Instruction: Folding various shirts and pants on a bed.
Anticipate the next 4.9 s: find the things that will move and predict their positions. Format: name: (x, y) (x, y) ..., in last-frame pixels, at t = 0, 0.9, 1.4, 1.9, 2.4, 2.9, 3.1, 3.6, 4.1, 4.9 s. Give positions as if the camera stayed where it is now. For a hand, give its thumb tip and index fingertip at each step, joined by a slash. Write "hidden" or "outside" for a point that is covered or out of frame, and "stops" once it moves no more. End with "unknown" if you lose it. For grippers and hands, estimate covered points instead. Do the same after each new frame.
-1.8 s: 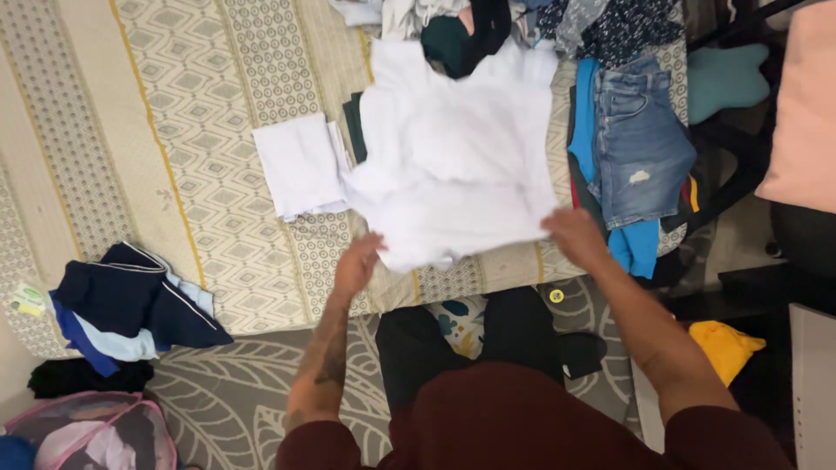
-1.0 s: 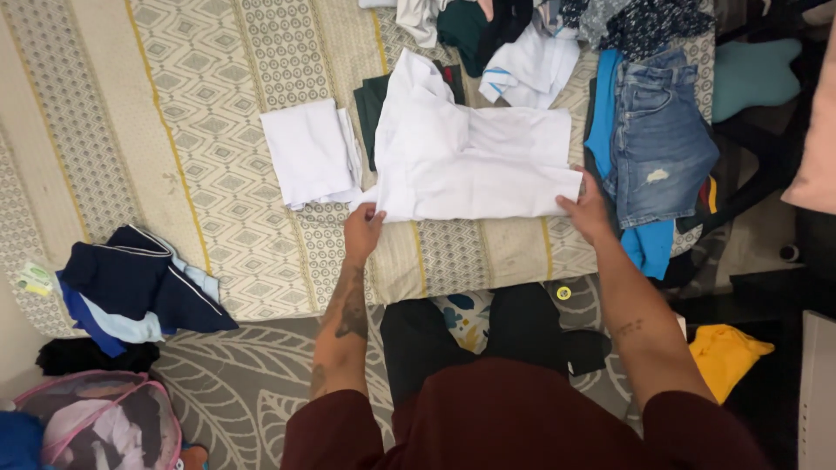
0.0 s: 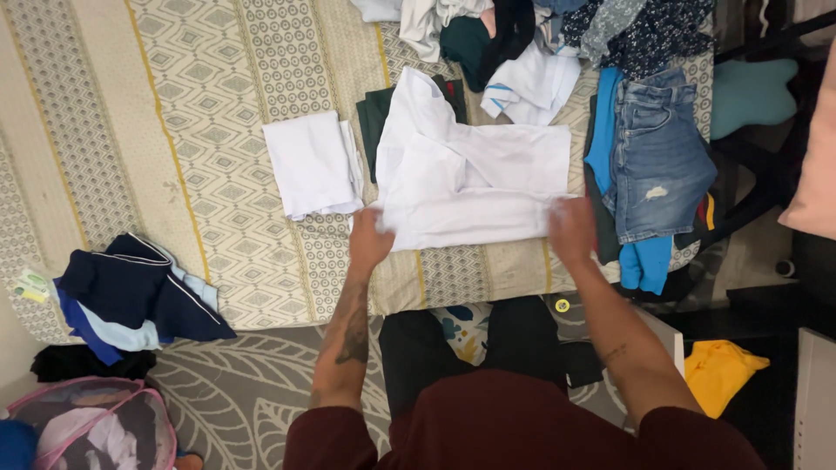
plain white collared shirt: (465, 179) (468, 180) (465, 180) (469, 178) (467, 180) (476, 195) (470, 208) (466, 205) (470, 201) (467, 198)
left hand: (391, 229)/(379, 210) (404, 234)/(408, 227) (411, 211)/(390, 200) (412, 221)/(402, 210) (395, 161)/(374, 143) (389, 187)/(391, 176) (389, 232)/(393, 225) (391, 168)/(382, 159) (421, 232)/(431, 209) (405, 212)/(401, 204)
right hand: (550, 210)/(555, 202) (501, 232)/(514, 222) (475, 243)/(447, 225) (466, 245)/(445, 221) (511, 172)/(521, 147) (570, 165)/(569, 154) (574, 201)/(572, 194) (538, 187)/(545, 163) (510, 209)/(510, 181) (445, 216)/(440, 194)

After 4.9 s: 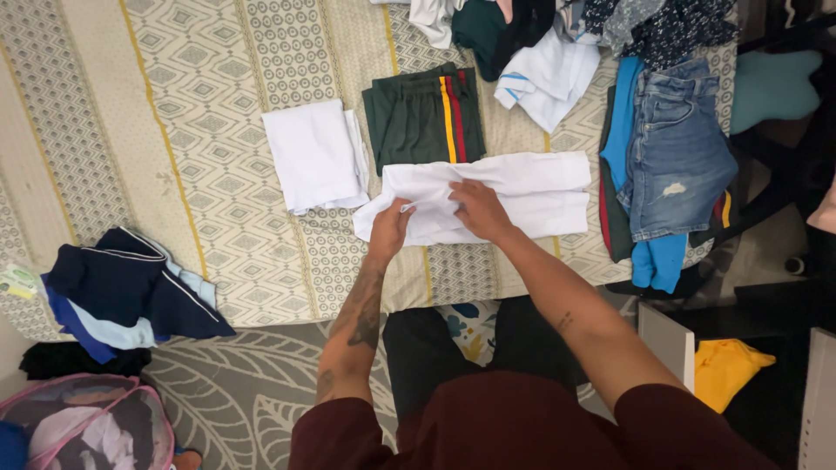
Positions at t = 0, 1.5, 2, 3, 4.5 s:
plain white collared shirt: (477, 197) (478, 201) (450, 208) (439, 213) (309, 155)
left hand: (414, 210)/(409, 202) (505, 225)/(488, 179) (493, 238)/(487, 204) (411, 219)/(394, 216) (376, 194)/(354, 164)
right hand: (453, 215)/(449, 193) (562, 183)/(574, 175) (506, 204)/(517, 199) (447, 239)/(445, 193) (483, 207)/(494, 196)

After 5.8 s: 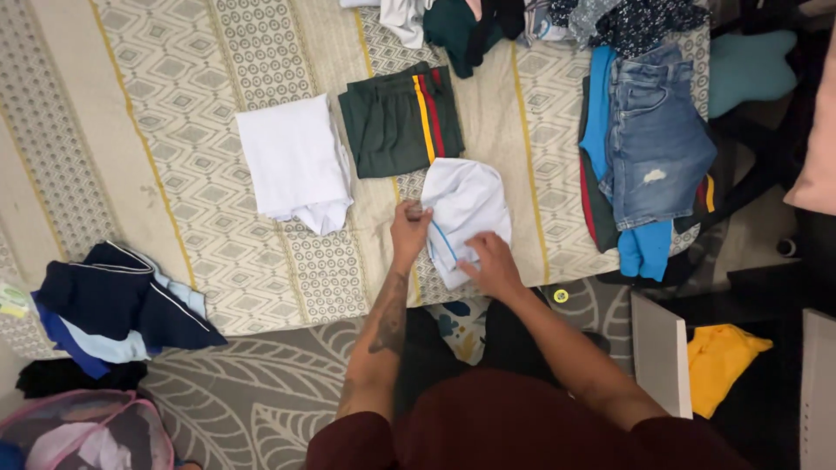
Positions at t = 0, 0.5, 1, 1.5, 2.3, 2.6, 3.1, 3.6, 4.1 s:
white shorts with blue stripe: (465, 215) (461, 228) (526, 222) (538, 224) (523, 255) (492, 251) (508, 175) (498, 205) (488, 181)
left hand: (433, 211)/(419, 204) (461, 218)/(451, 203) (508, 203)/(503, 184) (492, 216)/(481, 215) (515, 242)/(494, 180) (505, 237)/(515, 220) (436, 185)/(431, 165) (474, 225)/(483, 218) (465, 200)/(440, 184)
right hand: (460, 266)/(466, 242) (473, 224)/(471, 209) (553, 188)/(552, 167) (566, 192)/(580, 190) (555, 249)/(547, 225) (542, 256)/(533, 213) (566, 175)/(552, 150) (492, 274)/(481, 263) (501, 173)/(510, 141)

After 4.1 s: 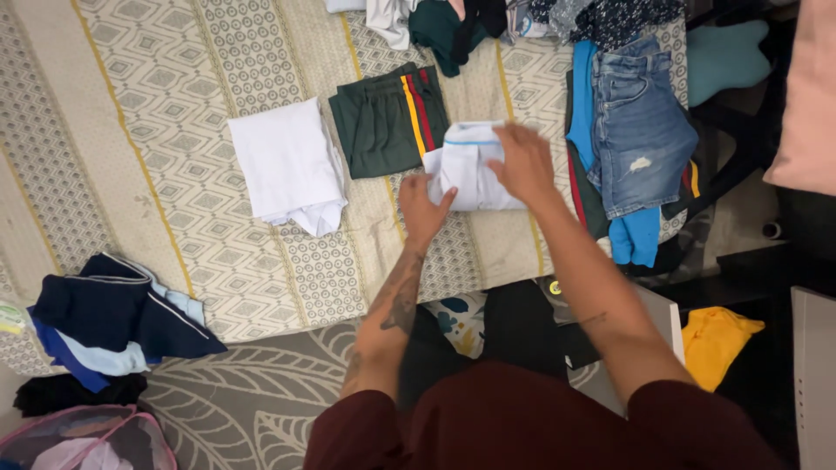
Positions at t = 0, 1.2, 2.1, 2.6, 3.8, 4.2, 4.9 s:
white shorts with blue stripe: (475, 170) (284, 180) (278, 167) stops
white crested shirt with striped cuffs: (345, 5) (345, 5) (345, 5) (345, 5) (409, 75) (487, 203) (602, 198)
left hand: (454, 190)/(429, 175) (306, 237)/(261, 224) (335, 170)/(302, 145) (371, 28)/outside (429, 157)/(432, 141) (523, 330)/(538, 316) (566, 209)/(577, 189)
right hand: (488, 162)/(496, 129) (303, 151)/(282, 122) (460, 198)/(488, 189) (458, 205)/(483, 186) (482, 201)/(486, 200) (514, 221)/(505, 209) (696, 202)/(680, 171)

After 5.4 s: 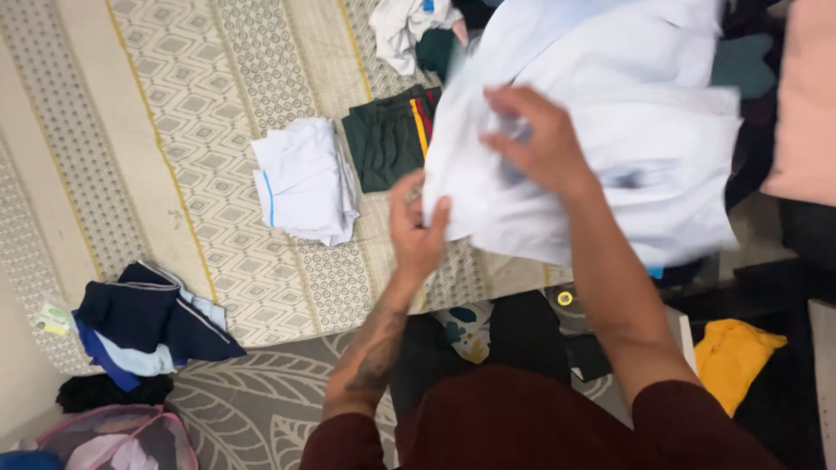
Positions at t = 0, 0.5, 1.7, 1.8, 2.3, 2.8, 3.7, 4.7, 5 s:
white crested shirt with striped cuffs: (581, 137) (470, 162) (462, 170) (458, 172) (461, 178) (461, 176) (466, 166) (473, 174) (473, 172)
left hand: (451, 201)/(439, 179) (395, 244)/(399, 238) (383, 233)/(382, 234) (389, 255)/(380, 252) (393, 236)/(381, 232) (380, 221)/(351, 194) (364, 184)/(357, 175) (405, 142)/(384, 121) (401, 140)/(380, 109)
right hand: (483, 140)/(487, 95) (526, 258)/(528, 227) (546, 203)/(544, 199) (537, 223)/(539, 221) (533, 241)/(542, 234) (534, 263)/(553, 260) (543, 194)/(555, 187) (508, 125)/(502, 116) (529, 140)/(529, 130)

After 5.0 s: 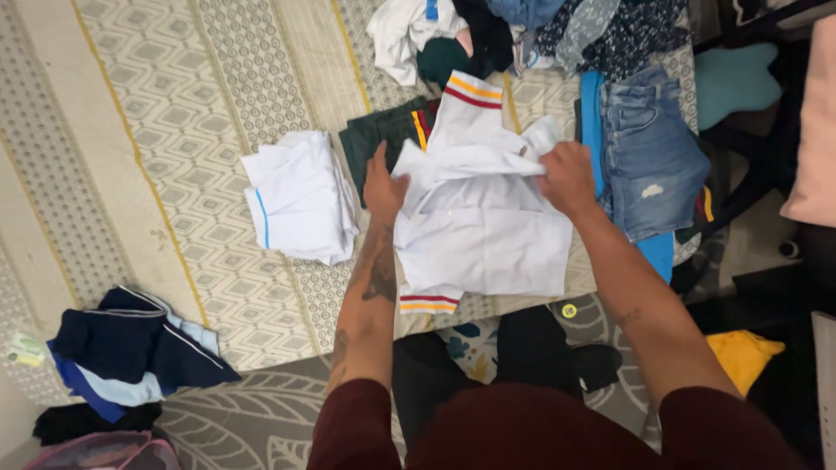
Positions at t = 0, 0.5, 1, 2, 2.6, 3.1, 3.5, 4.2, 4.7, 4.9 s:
white crested shirt with striped cuffs: (481, 206) (472, 199) (472, 207) (481, 195) (477, 185) (481, 190) (482, 196) (481, 189) (477, 178) (479, 176)
left hand: (406, 175)/(384, 144) (375, 187)/(375, 177) (367, 207)/(366, 197) (419, 145)/(410, 135) (399, 128)/(382, 136) (418, 214)/(412, 196) (413, 234)/(408, 211) (406, 264)/(414, 248) (408, 229)/(400, 219) (406, 222)/(397, 214)
right hand: (539, 176)/(540, 167) (535, 167)/(561, 142) (530, 143)/(534, 137) (542, 140)/(536, 133) (564, 100)/(571, 93) (538, 144)/(573, 90) (561, 172)/(580, 151) (558, 244)/(559, 229) (550, 210)/(564, 184) (555, 209)/(569, 194)

